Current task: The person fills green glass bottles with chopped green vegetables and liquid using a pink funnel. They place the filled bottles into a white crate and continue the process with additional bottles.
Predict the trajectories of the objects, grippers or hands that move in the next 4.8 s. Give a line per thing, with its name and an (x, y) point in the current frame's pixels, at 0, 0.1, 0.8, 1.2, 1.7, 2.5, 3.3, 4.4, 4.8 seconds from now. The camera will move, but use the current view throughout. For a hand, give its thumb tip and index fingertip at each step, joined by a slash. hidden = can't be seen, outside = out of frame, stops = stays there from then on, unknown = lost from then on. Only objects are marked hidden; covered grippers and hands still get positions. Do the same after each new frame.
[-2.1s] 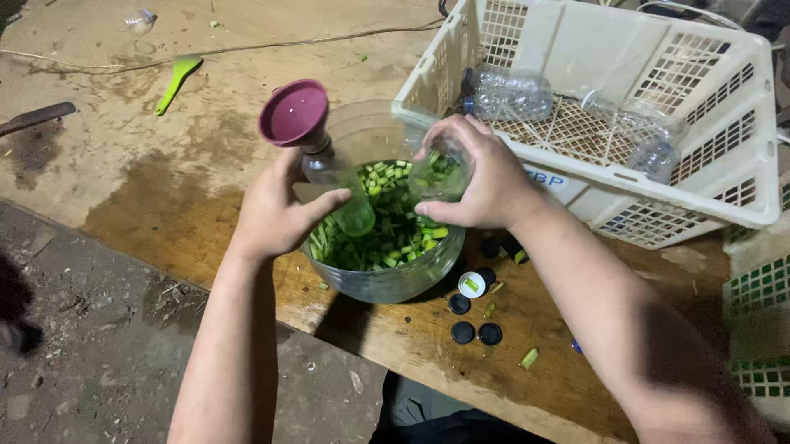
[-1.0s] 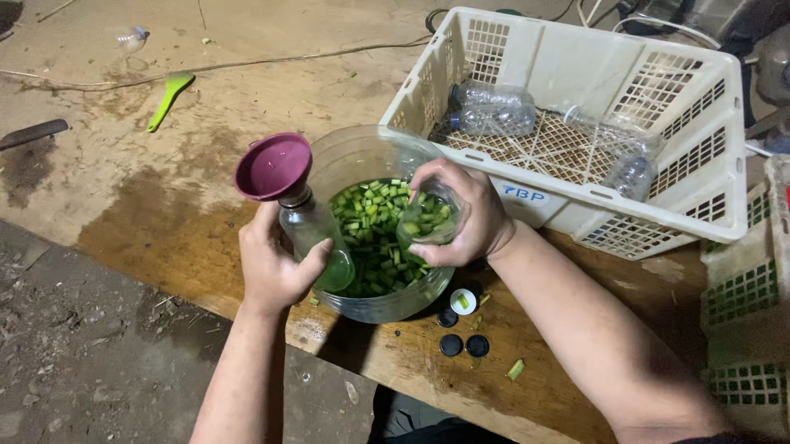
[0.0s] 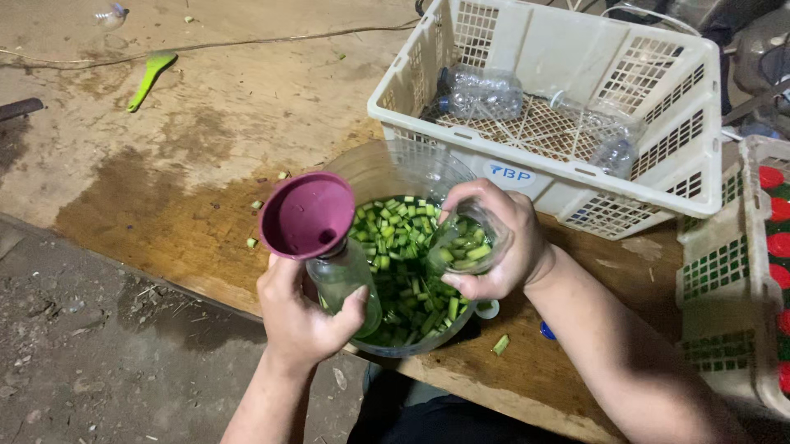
left hand: (358, 287)/(330, 236) (368, 300)/(341, 248) (400, 338)/(375, 289) (407, 343)/(381, 294) (411, 321)/(392, 269) (418, 320)/(404, 260) (417, 315)/(395, 260) (413, 314)/(399, 240) (415, 313)/(397, 235)
right hand: (450, 274)/(449, 209) (458, 284)/(457, 217) (489, 313)/(486, 239) (501, 331)/(497, 251) (501, 321)/(509, 234) (483, 265)/(511, 174) (487, 263)/(500, 160) (485, 252)/(493, 157) (484, 261)/(493, 166)

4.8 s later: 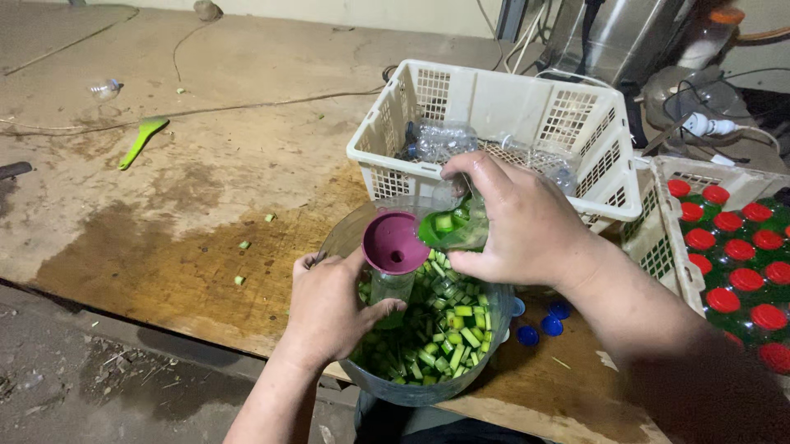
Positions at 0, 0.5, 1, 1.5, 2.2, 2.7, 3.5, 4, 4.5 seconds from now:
right hand: (452, 248)/(449, 172) (455, 246)/(451, 170) (450, 242)/(440, 162) (443, 245)/(426, 151) (449, 245)/(443, 162) (434, 277)/(457, 213) (436, 281)/(456, 216) (431, 301)/(453, 220) (439, 289)/(452, 218)

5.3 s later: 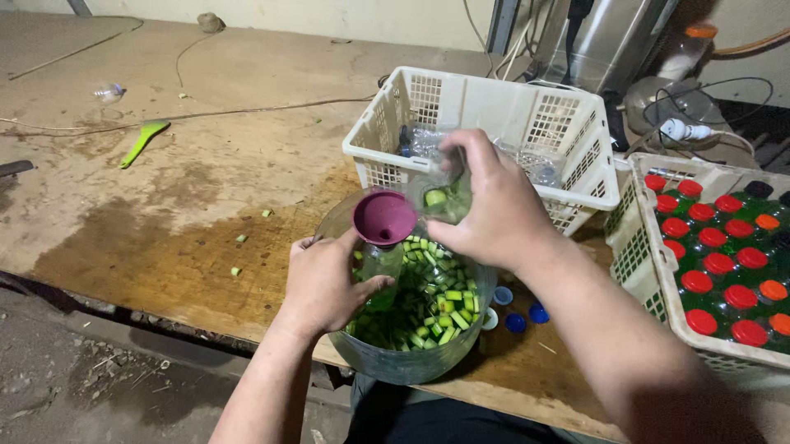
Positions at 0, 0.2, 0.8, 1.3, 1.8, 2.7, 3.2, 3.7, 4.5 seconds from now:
right hand: (429, 219)/(446, 151) (425, 217)/(434, 144) (415, 223)/(428, 140) (425, 212)/(425, 136) (430, 200)/(422, 131) (433, 240)/(460, 192) (429, 244)/(454, 193) (429, 248)/(454, 194) (430, 228)/(454, 168)

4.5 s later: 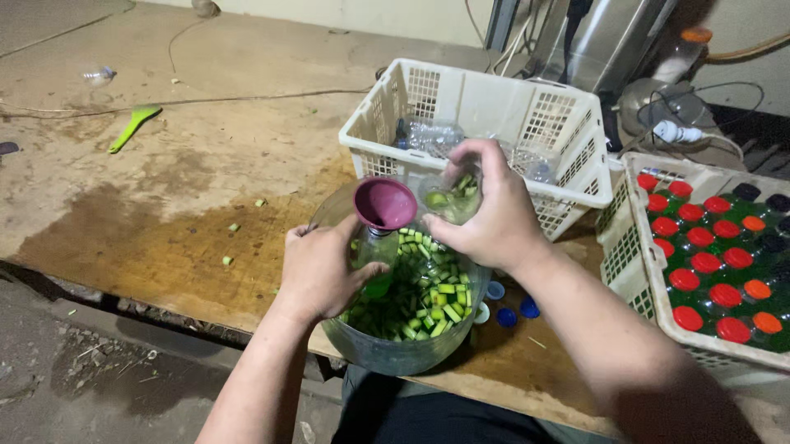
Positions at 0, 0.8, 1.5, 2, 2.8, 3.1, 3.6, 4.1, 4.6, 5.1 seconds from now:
right hand: (430, 217)/(455, 157) (435, 182)/(423, 111) (440, 180)/(431, 106) (436, 176)/(421, 110) (437, 181)/(416, 118) (433, 183)/(409, 122) (437, 193)/(409, 119) (435, 192)/(405, 122) (437, 189)/(408, 122) (447, 213)/(435, 147)

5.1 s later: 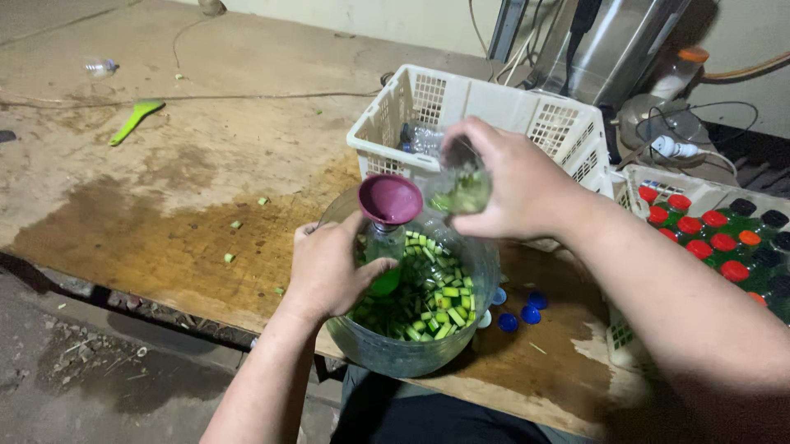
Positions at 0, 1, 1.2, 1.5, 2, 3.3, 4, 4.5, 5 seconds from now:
right hand: (456, 217)/(447, 153) (444, 342)/(446, 307) (438, 335)/(444, 309) (440, 331)/(424, 304) (444, 341)/(400, 316) (443, 315)/(423, 286) (460, 238)/(436, 184) (473, 247)/(433, 182) (465, 220)/(446, 164)

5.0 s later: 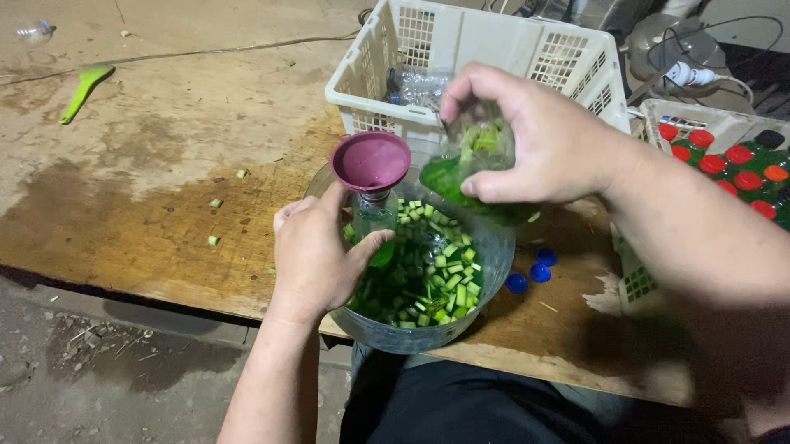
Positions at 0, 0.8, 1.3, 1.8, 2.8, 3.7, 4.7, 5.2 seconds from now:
right hand: (473, 189)/(446, 121) (459, 153)/(440, 80) (459, 152)/(436, 80) (456, 154)/(433, 82) (450, 160)/(451, 88) (438, 216)/(429, 133) (438, 216)/(449, 171) (469, 176)/(487, 123)

